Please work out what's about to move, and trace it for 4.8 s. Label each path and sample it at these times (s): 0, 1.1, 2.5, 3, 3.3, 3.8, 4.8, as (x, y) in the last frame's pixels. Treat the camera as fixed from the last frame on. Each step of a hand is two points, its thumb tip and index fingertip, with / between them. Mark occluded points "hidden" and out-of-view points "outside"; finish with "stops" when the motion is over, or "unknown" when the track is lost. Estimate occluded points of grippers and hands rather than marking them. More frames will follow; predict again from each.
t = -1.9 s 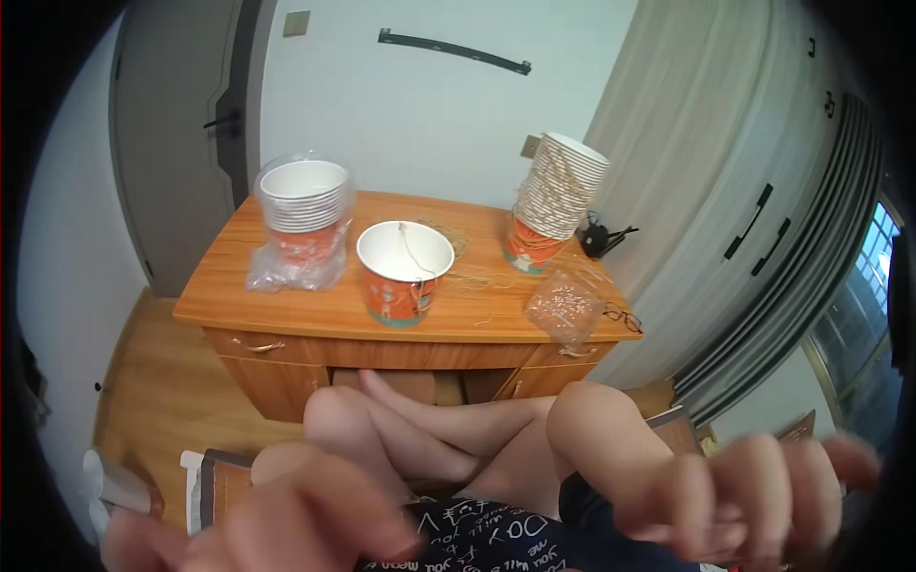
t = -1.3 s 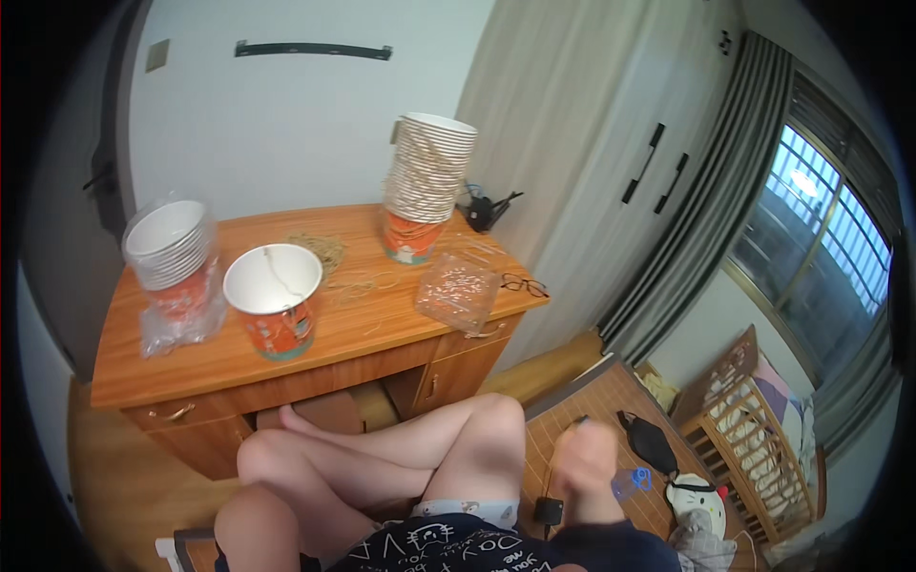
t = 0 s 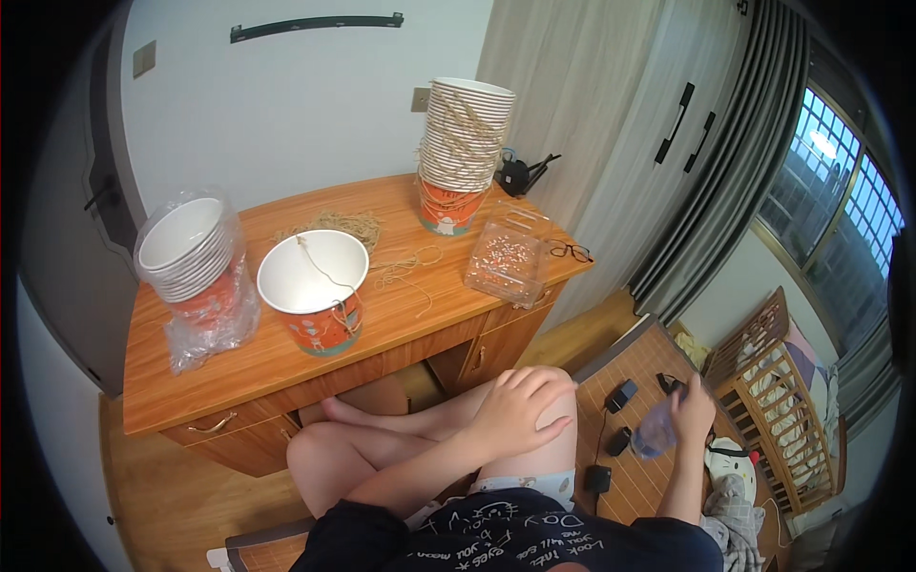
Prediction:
clear blue plastic water bottle: (657, 428) (480, 367) (592, 362) (563, 364) (537, 396) (507, 346) (517, 377)
blue bottle cap: hidden hidden (677, 415) (656, 379) (605, 339) (552, 343) (571, 380)
left hand: (562, 422)/(566, 390) (484, 425)/(469, 331) (524, 406)/(509, 476) (536, 396)/(479, 459) (541, 424)/(484, 356) (505, 392)/(477, 322) (517, 409)/(518, 357)
right hand: (679, 391)/(687, 388) (516, 351)/(503, 332) (671, 442)/(688, 437) (627, 410)/(664, 398) (615, 357)/(620, 331) (549, 360)/(559, 330) (563, 358)/(575, 372)

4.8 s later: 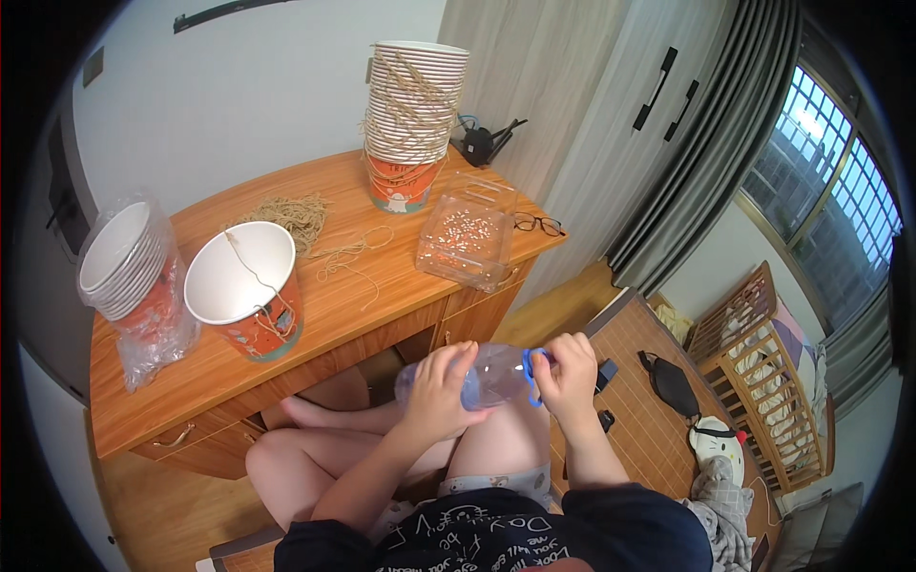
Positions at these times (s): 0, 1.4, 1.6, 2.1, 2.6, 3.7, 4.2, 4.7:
clear blue plastic water bottle: (479, 378) (634, 432) stops
left hand: (485, 407)/(481, 352) (276, 340)/(285, 349) (289, 339)/(293, 336) (307, 345)/(307, 342) (289, 345)/(291, 337) (298, 323)/(303, 331) (296, 323)/(309, 316) (292, 325)/(297, 321)
right hand: (534, 351)/(549, 366) (678, 396)/(689, 405) (655, 386)/(665, 395) (315, 474)/(313, 457) (288, 545)/(286, 536) (215, 565)/(209, 556) (298, 374)/(292, 357) (307, 342)/(308, 313)

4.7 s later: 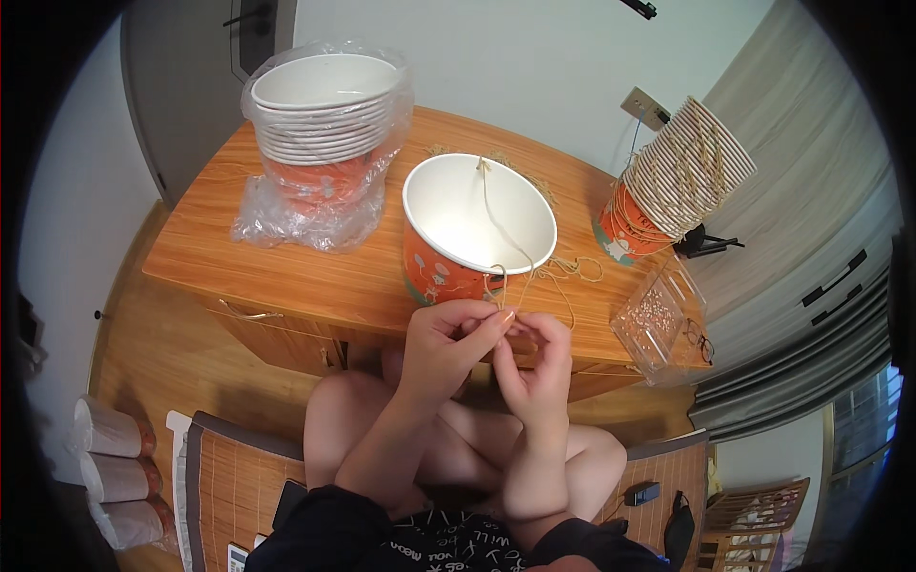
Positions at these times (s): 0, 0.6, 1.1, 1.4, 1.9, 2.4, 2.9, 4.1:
orange paper bucket with twine handle: (475, 229) (475, 233) (483, 241) (486, 244) (499, 248) (520, 294) (604, 278) (742, 117)
left hand: (500, 315)/(506, 313) (508, 309)/(522, 317) (500, 313)/(520, 316) (485, 300)/(511, 305) (483, 318)/(470, 301) (500, 368)/(494, 357) (593, 329)/(594, 310) (730, 111)/(712, 99)
right hand: (500, 338)/(529, 317) (522, 350)/(529, 343) (522, 369)/(533, 362) (510, 390)/(519, 385) (558, 331)/(549, 323) (608, 262)/(585, 240) (615, 341)/(617, 317) (658, 358)/(669, 352)

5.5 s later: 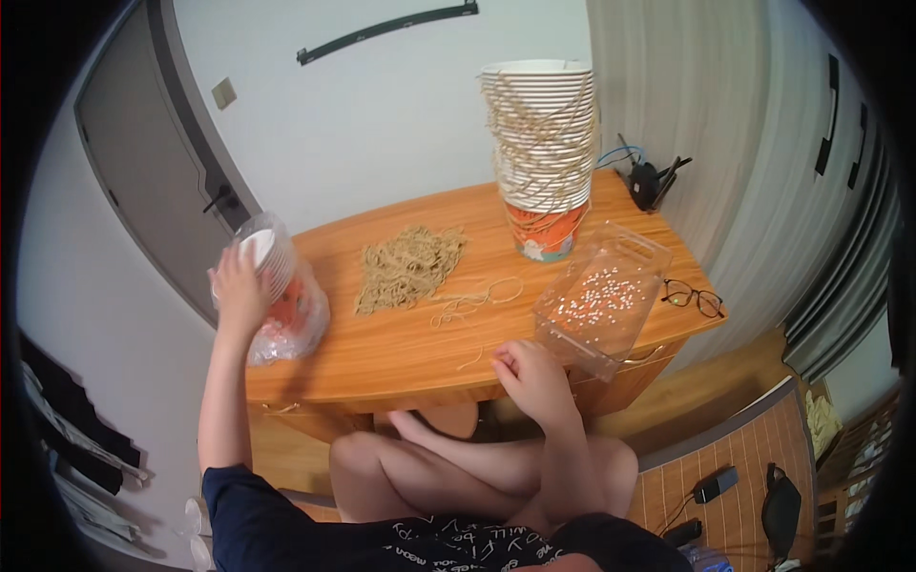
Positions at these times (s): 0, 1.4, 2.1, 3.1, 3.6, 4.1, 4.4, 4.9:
orange paper bucket: (253, 253) (239, 247) (376, 326) (381, 319) stops
piece of jute twine: (471, 306) (478, 317) (480, 328) (508, 326) (465, 399) (426, 395) (403, 394) (392, 396)
left hand: (271, 271)/(256, 240) (230, 253)/(219, 253) (391, 368)/(373, 361) (506, 324)/(490, 296) (485, 405)/(513, 391) (451, 402)/(457, 415) (433, 405)/(439, 411) (417, 408)/(422, 409)
right hand: (498, 363)/(501, 353) (525, 362)/(528, 358) (571, 375)/(573, 368) (755, 536)/(760, 520) (478, 408)/(475, 398) (451, 403)/(453, 401) (437, 396)/(437, 397) (431, 409)/(439, 397)

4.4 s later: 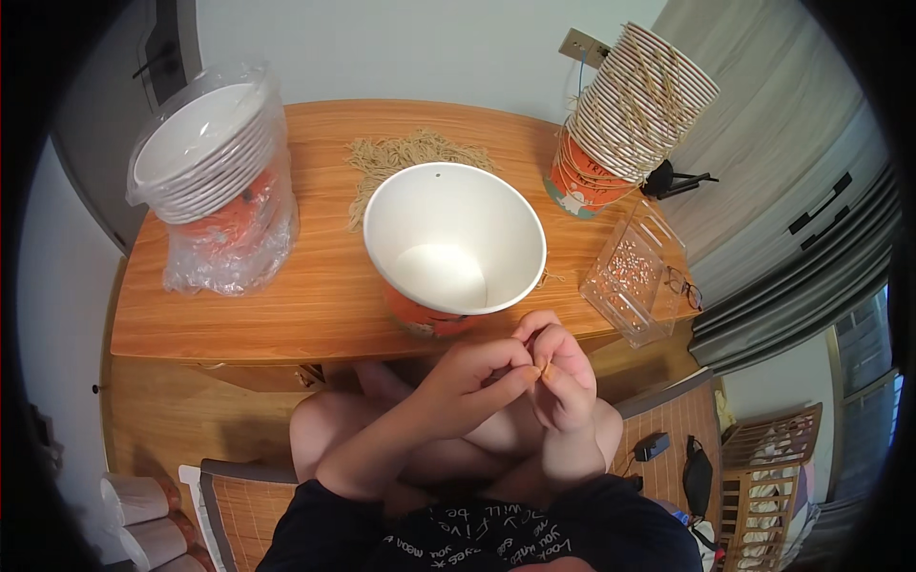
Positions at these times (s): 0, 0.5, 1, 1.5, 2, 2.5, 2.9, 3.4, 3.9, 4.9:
piece of jute twine: (541, 370) (523, 370) (513, 362) (506, 367) (474, 341) (468, 334) (463, 329) (467, 327) (478, 327) (499, 345)
left hand: (529, 374)/(528, 381) (507, 379)/(504, 378) (500, 372)/(499, 372) (496, 378)/(489, 374) (465, 359)/(451, 365) unknown
right hand: (546, 366)/(539, 364) (528, 379)/(533, 364) (512, 368)/(519, 359) (509, 366)/(519, 360) (510, 318)/(503, 302) (496, 324)/(488, 307) (496, 326)/(489, 306) (490, 330)/(465, 308) (484, 393)/(480, 354) (538, 370)/(541, 343)

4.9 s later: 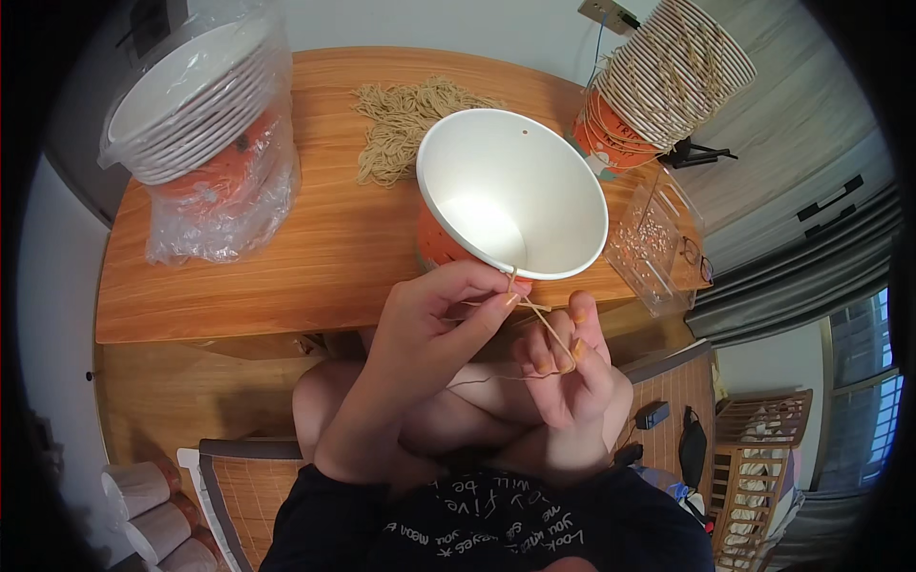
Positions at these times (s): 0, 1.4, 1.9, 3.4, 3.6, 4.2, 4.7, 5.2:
orange paper bucket: (508, 200) (504, 203) (494, 204) (479, 204) (477, 205) (477, 205) (480, 204) (484, 205)
piece of jute twine: (538, 315) (510, 298) (517, 292) (495, 294) (495, 298) (503, 295) (501, 300) (503, 303)
left hand: (504, 298)/(511, 287) (501, 317)/(498, 302) (501, 316)/(511, 297) (484, 315)/(477, 294) (483, 318)/(478, 295) (480, 307)/(477, 291) (487, 310)/(485, 293) (492, 313)/(491, 298)
right hand: (579, 342)/(581, 313) (510, 332)/(530, 313) (513, 317)/(526, 306) (505, 303)/(519, 295) (506, 298)/(549, 314) (515, 296)/(589, 338) (518, 300)/(584, 326) (513, 304)/(557, 285)

